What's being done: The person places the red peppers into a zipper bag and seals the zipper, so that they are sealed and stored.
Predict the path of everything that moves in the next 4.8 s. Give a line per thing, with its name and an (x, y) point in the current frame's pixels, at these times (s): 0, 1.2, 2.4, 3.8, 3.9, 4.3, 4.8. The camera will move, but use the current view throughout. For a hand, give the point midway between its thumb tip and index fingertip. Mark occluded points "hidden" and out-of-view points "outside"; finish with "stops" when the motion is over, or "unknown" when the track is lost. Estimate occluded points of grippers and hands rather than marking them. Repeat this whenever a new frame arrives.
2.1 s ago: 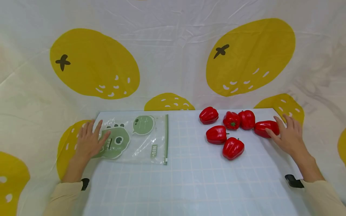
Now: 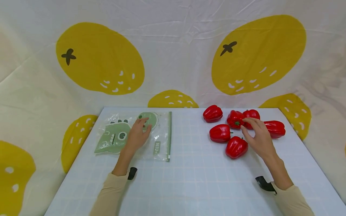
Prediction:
left hand: (149, 123) (170, 130) (166, 138) (164, 136) stops
right hand: (243, 126) (215, 133) (195, 139) (171, 139) stops

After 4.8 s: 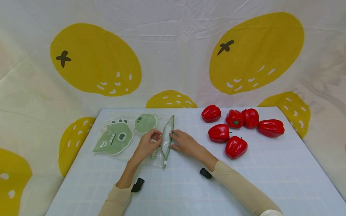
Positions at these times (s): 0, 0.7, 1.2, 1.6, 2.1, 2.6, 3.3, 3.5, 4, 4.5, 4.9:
left hand: (161, 138) (155, 140) (149, 140) (151, 138) (156, 136) stops
right hand: (169, 142) (168, 142) (168, 142) (168, 142) (170, 142) (179, 140) (203, 132) (209, 131) (219, 133) stops

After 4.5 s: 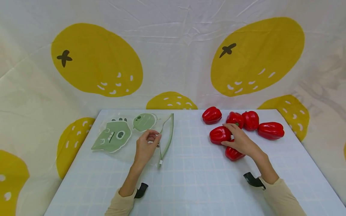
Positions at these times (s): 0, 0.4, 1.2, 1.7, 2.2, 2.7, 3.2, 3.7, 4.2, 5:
red bell pepper: (220, 135) (218, 135) (204, 130) (193, 129) (182, 130) (175, 131) (171, 132) (168, 132) (165, 132) (159, 129)
right hand: (223, 136) (222, 135) (209, 130) (198, 128) (186, 130) (178, 130) (172, 131) (171, 132) (168, 131) (163, 129)

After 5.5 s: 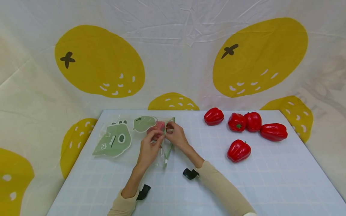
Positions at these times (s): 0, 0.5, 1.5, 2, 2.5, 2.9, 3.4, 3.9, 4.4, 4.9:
right hand: (164, 130) (163, 131) (178, 133) (189, 134) (203, 135) (215, 136) (229, 141) (237, 147) (239, 151) (240, 152)

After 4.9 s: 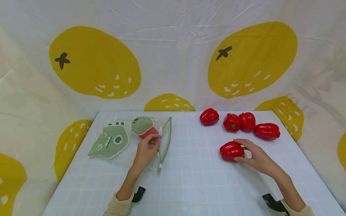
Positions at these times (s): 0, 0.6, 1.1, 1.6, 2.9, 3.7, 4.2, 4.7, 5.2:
red bell pepper: (149, 134) (149, 134) (149, 134) (149, 134) (149, 134) (149, 134) (142, 133) (139, 132) (137, 132)
red bell pepper: (231, 151) (228, 147) (220, 141) (211, 136) (182, 131) (168, 133) (162, 133) (161, 134) (157, 133)
right hand: (235, 151) (232, 147) (226, 140) (216, 135) (186, 129) (171, 132) (165, 133) (162, 134) (161, 134)

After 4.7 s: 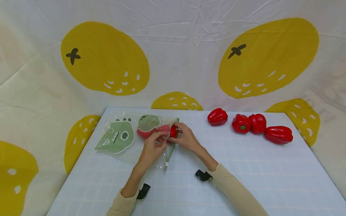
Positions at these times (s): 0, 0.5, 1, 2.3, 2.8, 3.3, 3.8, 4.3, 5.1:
red bell pepper: (168, 133) (164, 132) (159, 130) stops
right hand: (169, 133) (167, 133) (166, 131) (166, 130) (176, 128) (188, 124) (201, 119) (214, 115) (218, 116)

